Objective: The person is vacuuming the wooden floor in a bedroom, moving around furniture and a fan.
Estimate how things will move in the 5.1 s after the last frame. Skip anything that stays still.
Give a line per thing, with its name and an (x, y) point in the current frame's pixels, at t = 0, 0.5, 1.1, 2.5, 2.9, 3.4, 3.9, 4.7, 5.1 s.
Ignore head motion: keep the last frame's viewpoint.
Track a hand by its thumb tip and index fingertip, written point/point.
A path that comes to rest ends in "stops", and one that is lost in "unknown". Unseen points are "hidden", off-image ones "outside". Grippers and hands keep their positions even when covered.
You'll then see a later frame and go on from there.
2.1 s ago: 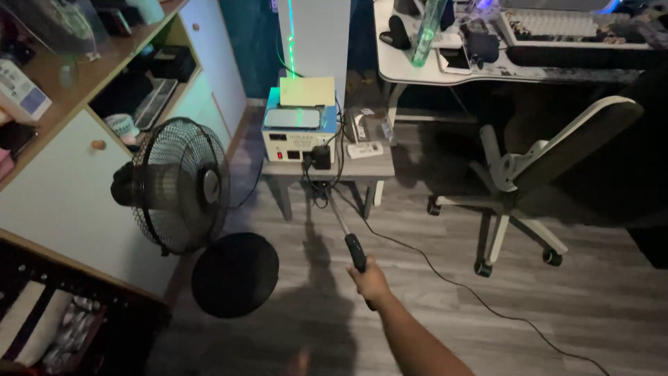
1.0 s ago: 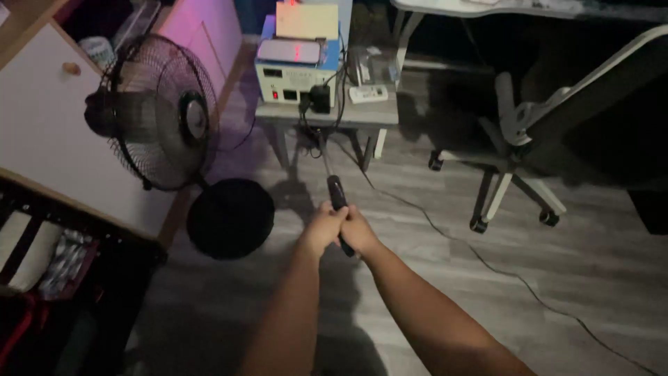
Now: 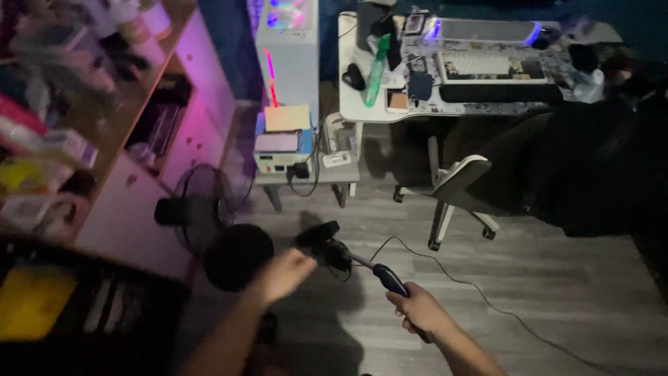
black corded stick vacuum: (356, 260) (295, 195) (319, 276) (394, 274) (405, 258) (395, 242) (412, 252) (342, 263) (294, 259)
black pedestal fan: (209, 221) (209, 221) (224, 227) (332, 219) (361, 219) (357, 204) (353, 189) stops
left hand: (314, 265)/(307, 269) (196, 178)/(185, 175) (201, 188)/(193, 195) (347, 178)/(343, 174) (381, 183)/(368, 168) (364, 172)/(348, 156) (349, 247)/(342, 240) (403, 299)/(383, 263) (340, 298)/(334, 278)
right hand: (388, 294)/(397, 299) (296, 237)/(304, 246) (329, 362)/outside (457, 332)/(470, 327) (457, 308)/(475, 306) (451, 283)/(467, 281) (475, 276)/(489, 270) (408, 293)/(421, 286) (336, 296)/(354, 306)

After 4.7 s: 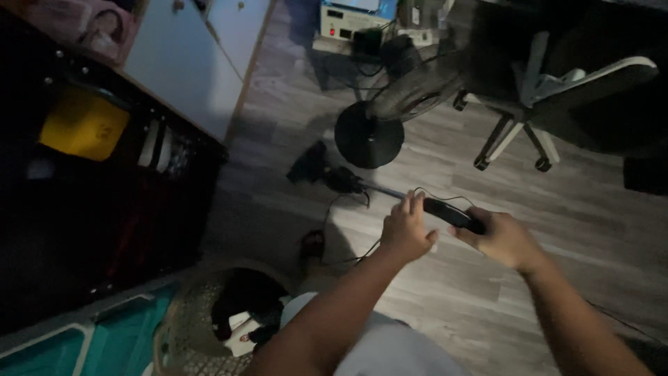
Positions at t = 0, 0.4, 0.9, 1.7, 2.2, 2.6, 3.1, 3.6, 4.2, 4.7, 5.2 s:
black corded stick vacuum: (376, 188) (324, 179) (288, 147) (268, 138) (288, 180) (309, 157) (291, 182) (286, 126) (230, 20) outside outside
left hand: (435, 232)/(419, 192) (371, 227)/(366, 204) (326, 188)/(320, 184) (280, 200)/(294, 200) (289, 234)/(294, 236) (305, 217)/(311, 216) (292, 242)/(296, 241) (300, 179)/(294, 181) (256, 70)/(264, 72) outside outside
right hand: (448, 232)/(460, 224) (374, 230)/(391, 241) (310, 198)/(318, 202) (257, 201)/(269, 211) (269, 239)/(277, 255) (282, 198)/(279, 214) (265, 222)/(262, 242) (257, 168)/(261, 184) (208, 40)/(224, 53) outside outside

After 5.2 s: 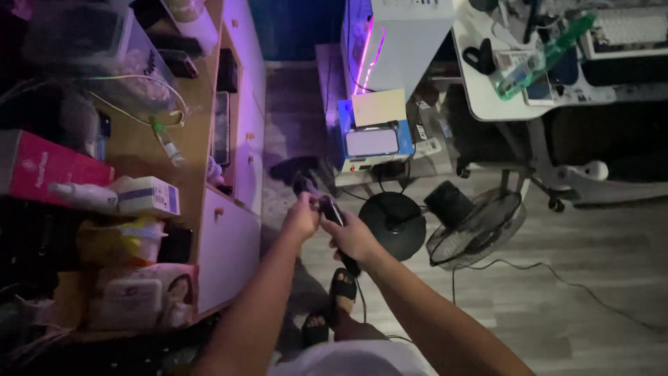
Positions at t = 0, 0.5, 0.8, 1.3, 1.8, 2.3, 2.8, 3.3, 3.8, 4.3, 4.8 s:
black corded stick vacuum: (311, 192) (295, 109) (280, 73) (242, 12) (227, 10) outside (222, 23) outside outside (253, 22) (286, 77)
left hand: (324, 206)/(314, 196) (308, 107)/(305, 118) (290, 77)/(289, 89) (251, 21)/(255, 34) (241, 33)/(236, 46) (236, 18)/(233, 30) (236, 44)/(222, 55) (254, 11)/(244, 23) (245, 9)/(242, 13) (286, 55)/(282, 32) (323, 102)/(322, 87)
right hand: (322, 220)/(325, 223) (297, 122)/(294, 125) (281, 94)/(280, 99) (242, 33)/(245, 41) (222, 41)/(227, 44) (218, 31)/(226, 35) (218, 61)/(226, 69) (237, 23)/(243, 27) (239, 12)/(247, 22) (280, 56)/(286, 62) (323, 107)/(326, 103)

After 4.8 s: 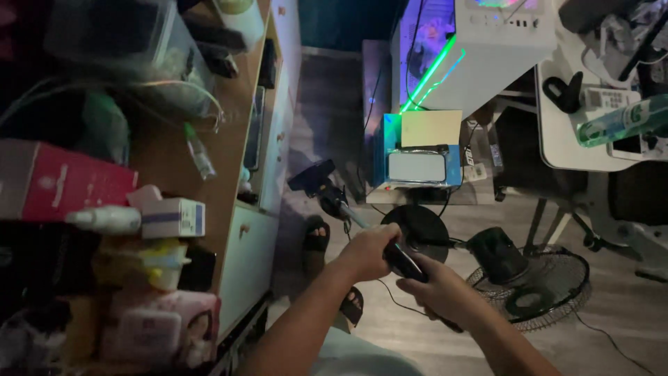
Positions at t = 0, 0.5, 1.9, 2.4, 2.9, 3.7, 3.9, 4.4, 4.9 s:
black corded stick vacuum: (353, 216) (350, 205) (357, 221) (374, 273) (380, 258) (342, 258) (350, 295) (341, 305) (301, 221)
left hand: (393, 258)/(396, 240) (360, 248)/(375, 239) (396, 250)/(397, 235) (438, 270)/(425, 265) (436, 264)/(436, 252) (347, 289)/(347, 265) (371, 344)/(371, 319) (369, 364)/(362, 340) (292, 250)/(298, 247)
right hand: (398, 283)/(398, 260) (362, 274)/(369, 272) (425, 271)/(418, 251) (471, 291)/(452, 272) (464, 295)/(452, 269) (354, 310)/(357, 305) (381, 370)/(383, 368) outside (291, 244)/(283, 249)

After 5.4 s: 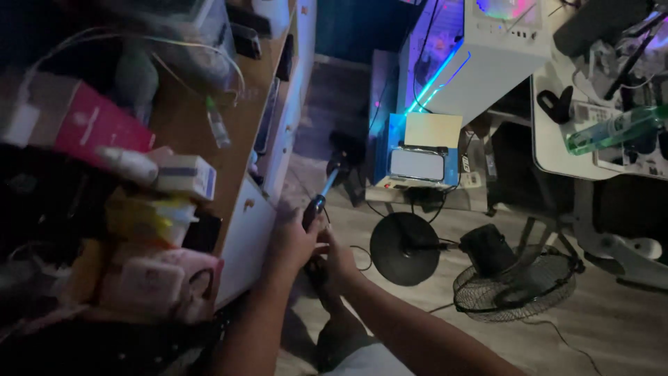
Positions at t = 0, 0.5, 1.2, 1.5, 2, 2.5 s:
black corded stick vacuum: (330, 182) (328, 170) (333, 168) (342, 176) (376, 242) (411, 331)
left hand: (319, 221)/(303, 210) (309, 225)/(294, 211) (297, 205)/(290, 191) (306, 220)/(289, 195) (379, 323)/(370, 267) (352, 336)/(348, 332)
right hand: (327, 228)/(315, 238) (336, 238)/(333, 241) (341, 270)/(339, 273) (348, 267)/(343, 271) (380, 269)/(365, 277) outside

